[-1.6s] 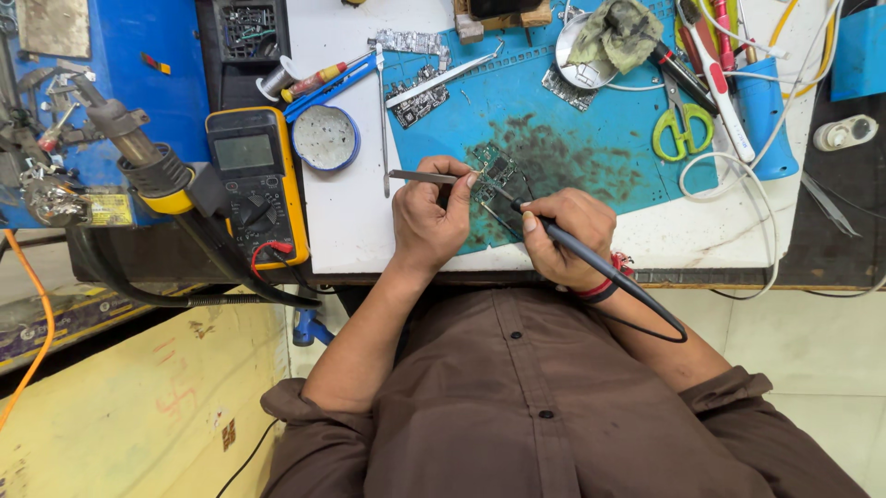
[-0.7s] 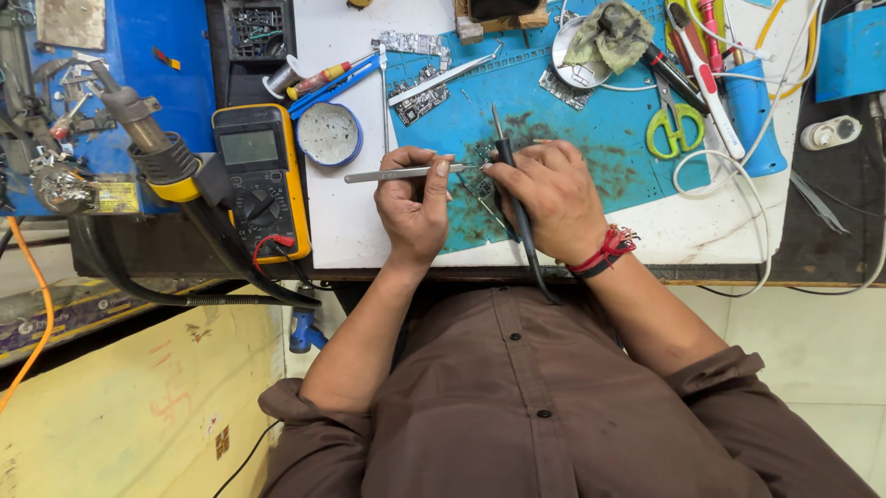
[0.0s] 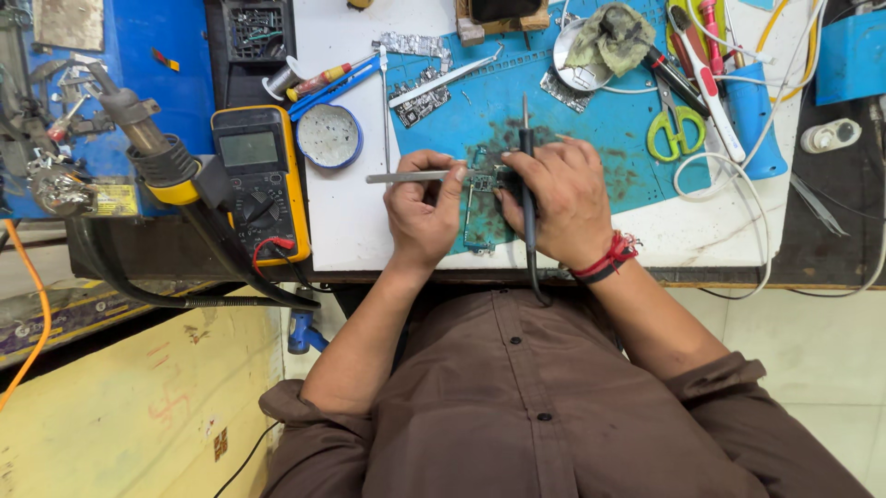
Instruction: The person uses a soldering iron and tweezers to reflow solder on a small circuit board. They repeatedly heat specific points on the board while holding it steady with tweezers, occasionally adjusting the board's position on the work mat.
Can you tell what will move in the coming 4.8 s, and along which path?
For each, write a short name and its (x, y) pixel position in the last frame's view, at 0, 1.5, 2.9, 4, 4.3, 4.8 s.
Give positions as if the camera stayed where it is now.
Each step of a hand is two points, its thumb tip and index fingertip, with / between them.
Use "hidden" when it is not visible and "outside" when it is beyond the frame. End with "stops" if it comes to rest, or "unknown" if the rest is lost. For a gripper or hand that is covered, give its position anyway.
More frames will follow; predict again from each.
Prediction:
black soldering iron: (529, 202) (580, 232) stops
left hand: (458, 169)/(447, 163) (472, 170)/(464, 168) stops
right hand: (502, 192)/(508, 154) (526, 201)/(531, 200) stops

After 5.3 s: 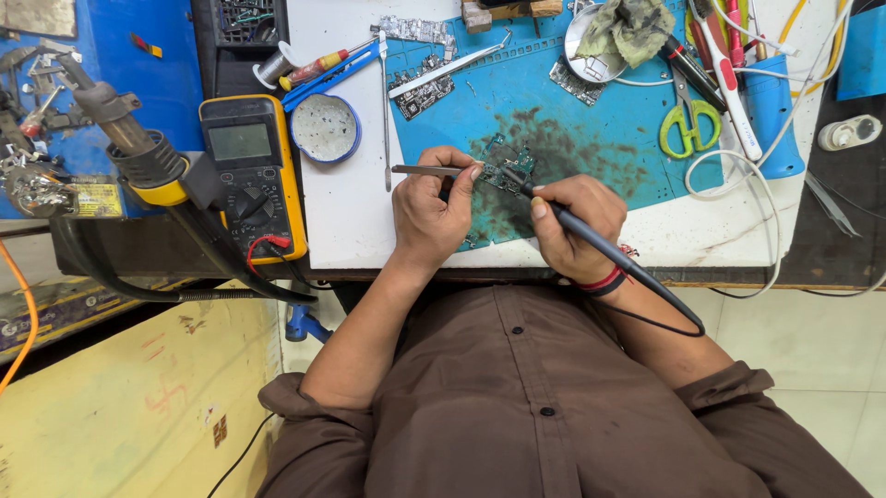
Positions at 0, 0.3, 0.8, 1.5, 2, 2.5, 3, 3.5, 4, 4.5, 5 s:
black soldering iron: (592, 238) (537, 212) (540, 209) (587, 237) stops
right hand: (536, 197)/(542, 190) (532, 196)/(516, 164) (506, 197)/(519, 163) (532, 196)/(538, 191) stops

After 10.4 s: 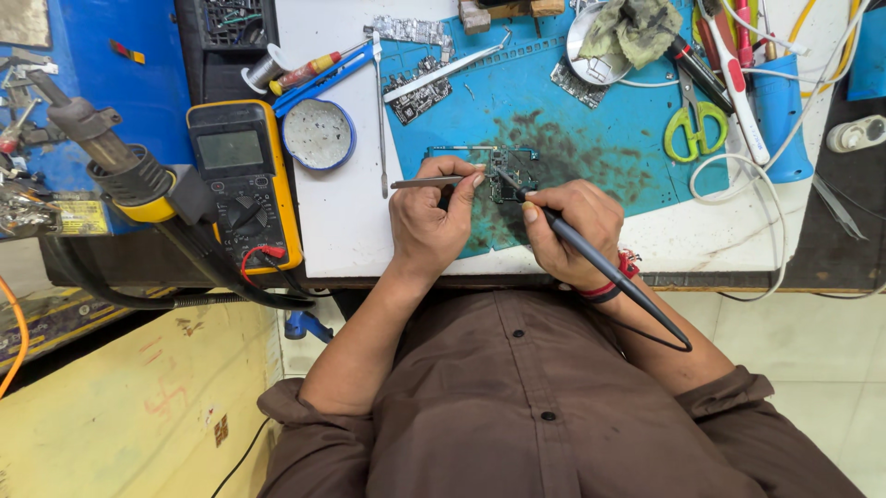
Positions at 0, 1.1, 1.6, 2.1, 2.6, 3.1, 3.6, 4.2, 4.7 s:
black soldering iron: (583, 246) (581, 248) (584, 246) (583, 247) (582, 250) (582, 248) (583, 249) (544, 214) (567, 225)
right hand: (527, 201)/(535, 196) (526, 203)/(534, 198) (530, 200)/(535, 195) (526, 203)/(532, 198) (527, 203)/(533, 198) (528, 202)/(534, 197) (530, 203)/(536, 198) (521, 191)/(530, 158) (527, 195)/(547, 174)

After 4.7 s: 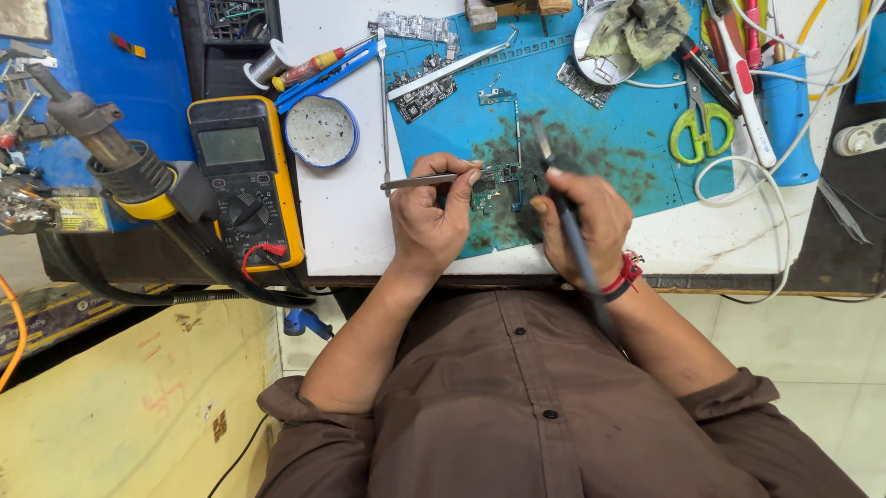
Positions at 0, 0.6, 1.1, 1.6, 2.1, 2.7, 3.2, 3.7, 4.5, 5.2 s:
black soldering iron: (570, 227) (580, 252) (580, 253) (580, 252) (579, 251) (583, 252) (584, 253) (581, 254) (582, 254) (589, 251)
right hand: (531, 196)/(551, 174) (524, 210)/(532, 203) (523, 210)/(532, 202) (522, 210)/(531, 202) (525, 209)/(532, 202) (526, 209)/(535, 203) stops

